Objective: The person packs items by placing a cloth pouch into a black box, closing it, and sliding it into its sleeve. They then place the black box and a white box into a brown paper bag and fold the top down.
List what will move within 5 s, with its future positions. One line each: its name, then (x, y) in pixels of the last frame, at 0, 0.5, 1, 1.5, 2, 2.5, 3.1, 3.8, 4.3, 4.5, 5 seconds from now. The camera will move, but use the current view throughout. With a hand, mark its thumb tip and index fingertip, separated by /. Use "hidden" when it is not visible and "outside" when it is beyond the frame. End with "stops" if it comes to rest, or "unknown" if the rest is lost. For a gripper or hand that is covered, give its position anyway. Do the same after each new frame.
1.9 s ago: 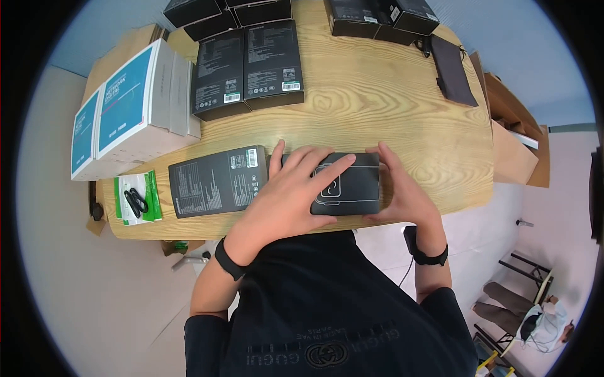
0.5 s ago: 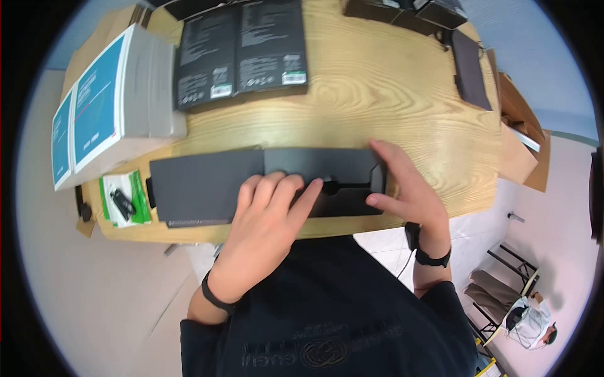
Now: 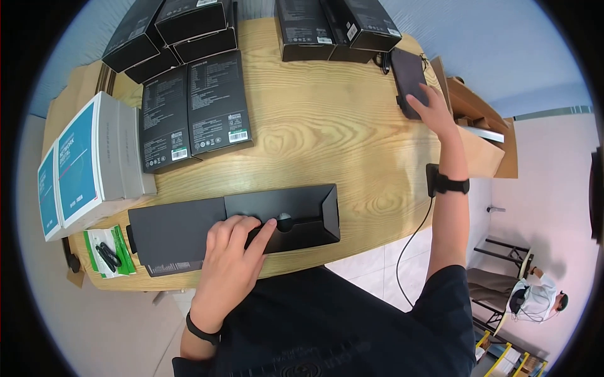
black flip-lid box: (283, 217) (280, 217) (280, 217) (280, 219) (273, 220) (272, 221) (311, 192) (357, 173) stops
gray printed box sleeve: (175, 268) (175, 268) (175, 268) (175, 268) (175, 268) (175, 268) (175, 268) (182, 238) (175, 239) stops
dark gray drawstring pouch: (410, 80) (407, 78) (408, 79) (425, 78) (477, 70) (390, 267) (324, 248) (352, 228) (261, 296) (256, 266) (236, 275)
left hand: (261, 256)/(272, 223) (259, 261)/(266, 228) (259, 259)/(266, 226) (258, 261)/(266, 227) (250, 273)/(254, 238) (176, 277)/(143, 235) (233, 309)/(216, 293) (186, 273)/(170, 231) (231, 319)/(216, 277) (244, 301)/(240, 291) (240, 276)/(235, 274)
right hand: (407, 96)/(419, 83) (398, 66)/(402, 68) (408, 78)/(420, 78) (433, 82)/(431, 84) (489, 111)/(492, 102) (387, 237)/(384, 216) (333, 241)/(347, 175) (372, 221)/(390, 198) (292, 299)/(289, 290) (277, 256)/(274, 237) (287, 289)/(311, 249)

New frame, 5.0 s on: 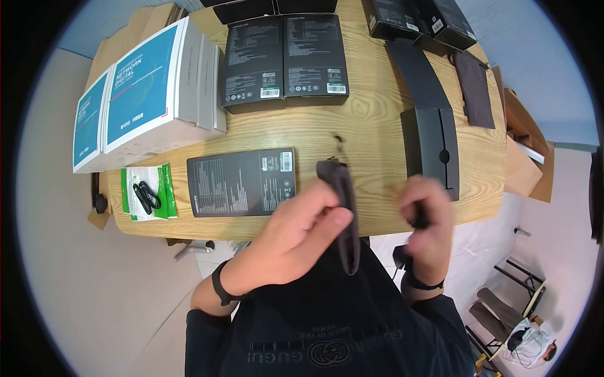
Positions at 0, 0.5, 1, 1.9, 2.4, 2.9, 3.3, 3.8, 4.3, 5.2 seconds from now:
dark gray drawstring pouch: (343, 212) (358, 198) (363, 196) (393, 268) (394, 297) (372, 191) (362, 186) (350, 170) (352, 179) (349, 179)
left hand: (343, 216)/(332, 215) (331, 218)/(324, 187) (343, 217)/(360, 191) (348, 255)/(365, 193) (317, 273)/(331, 266) (336, 243)/(335, 226) (341, 228)/(331, 198) (336, 237)/(347, 207) (326, 240)/(341, 214) (328, 217)/(340, 198)
right hand: (385, 236)/(405, 203) (381, 210)/(399, 180) (426, 290)/(451, 290) (440, 294)/(445, 278) (384, 315)/(378, 257) (359, 233)/(355, 217) (361, 211)/(363, 186) (366, 209)/(380, 175) (364, 240)/(357, 221) (367, 216)/(366, 202)

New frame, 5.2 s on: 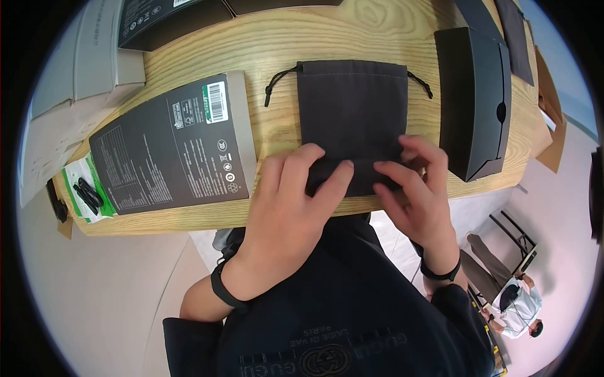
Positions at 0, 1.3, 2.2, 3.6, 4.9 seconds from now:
black flip-lid box: (475, 104) (475, 104) (475, 104) (477, 102) (502, 42)
dark gray drawstring pouch: (353, 127) (357, 153) (350, 147) (365, 250) (562, 215)
left hand: (319, 191)/(339, 164) (333, 202)/(342, 162) (345, 200)/(368, 149) (353, 255)/(369, 221) (549, 197)/(581, 213)
right hand: (381, 187)/(382, 168) (386, 189)/(390, 162) (373, 183)/(378, 132) (475, 158)/(511, 131) (486, 156)/(518, 114)

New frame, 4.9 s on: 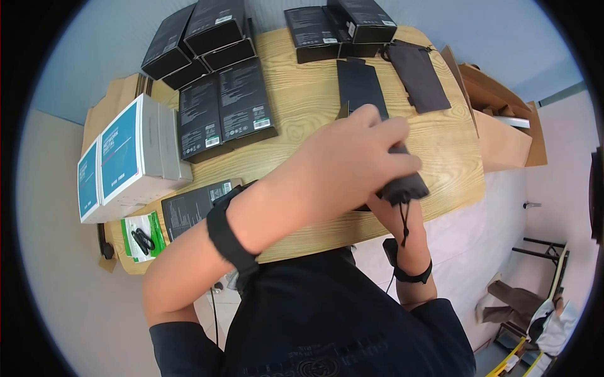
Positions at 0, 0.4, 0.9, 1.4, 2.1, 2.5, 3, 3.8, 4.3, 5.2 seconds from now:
black flip-lid box: (363, 108) (370, 167) (361, 164) (359, 162) (360, 155) (348, 172) (337, 180) (329, 182) (327, 184) (313, 198)
gray printed box sleeve: (196, 207) (196, 207) (196, 207) (196, 207) (196, 207) (196, 207) (196, 207) (196, 207) (196, 207) (208, 223)
dark gray drawstring pouch: (400, 181) (379, 175) (360, 170) (360, 156) (356, 148) hidden hidden hidden hidden hidden
left hand: (367, 178)/(414, 166) (359, 163)/(384, 153) (344, 166)/(359, 158) (343, 174)/(356, 157) (339, 176)/(341, 146) (331, 223)/(331, 190) (308, 228)/(313, 198) (262, 257)/(265, 227) (239, 247)/(242, 225) (211, 250)/(192, 206)
right hand: (364, 185)/(380, 147) (394, 185)/(392, 160) (392, 187)/(391, 163) (391, 188)/(393, 164) (362, 200)/(371, 154) (368, 193)/(375, 144) (412, 103)/(386, 99) (328, 241)/(315, 211) (329, 241)/(312, 214) (332, 230)/(317, 200)

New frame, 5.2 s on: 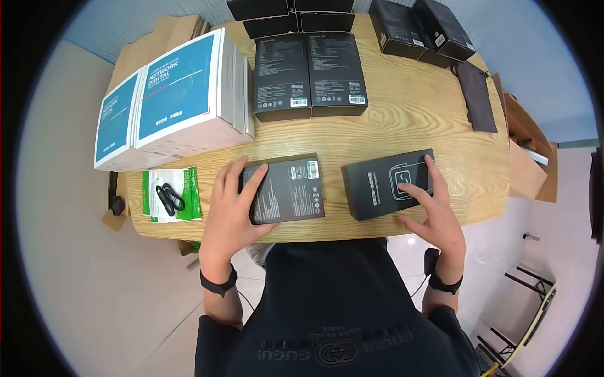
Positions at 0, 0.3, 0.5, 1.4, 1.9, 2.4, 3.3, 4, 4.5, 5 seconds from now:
black flip-lid box: (390, 184) (376, 183) (378, 188) hidden hidden hidden hidden hidden hidden hidden
gray printed box sleeve: (281, 189) (292, 195) (296, 200) (325, 192) (320, 188) (334, 107) (281, 63) stops
left hand: (270, 221)/(266, 167) (280, 228)/(276, 177) (283, 232)/(284, 182) (317, 233)/(290, 163) (276, 212)/(255, 164) (306, 193)/(285, 125) (343, 171)/(351, 134) (440, 177)/(424, 160) (398, 176)/(390, 154) (398, 179)/(391, 156)
right hand: (403, 217)/(401, 187) (392, 213)/(387, 188) (391, 216)/(385, 190) (359, 222)/(379, 164) (357, 208)/(359, 172) (336, 187)/(358, 100) (358, 109)/(348, 75) (439, 74)/(457, 79) (434, 56)/(455, 66) (464, 80)/(475, 81)

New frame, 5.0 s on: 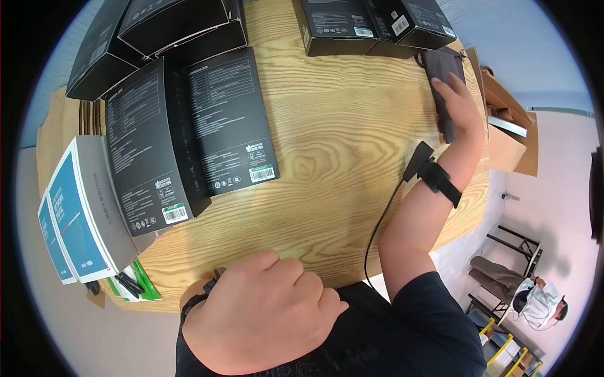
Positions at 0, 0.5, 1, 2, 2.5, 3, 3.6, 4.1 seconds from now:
dark gray drawstring pouch: (444, 90) (433, 104) (428, 105) (434, 154) stops
gray printed box sleeve: (420, 21) (420, 21) (420, 21) (466, 105) (262, 313) (251, 306) (245, 307) (221, 309)
left hand: (316, 314)/(296, 318) (331, 307)/(309, 309) (282, 333)/(255, 336) (230, 347)/(214, 347) (214, 326)/(199, 292) (220, 323)/(207, 292) (243, 337)/(223, 305) (215, 327)/(195, 290)
right hand: (434, 77)/(450, 73) (406, 86)/(428, 60) (428, 87)/(434, 79) (469, 203)/(518, 137) (321, 320)/(305, 266) (305, 304)/(274, 261) (296, 307)/(270, 266) (370, 294)/(400, 235)

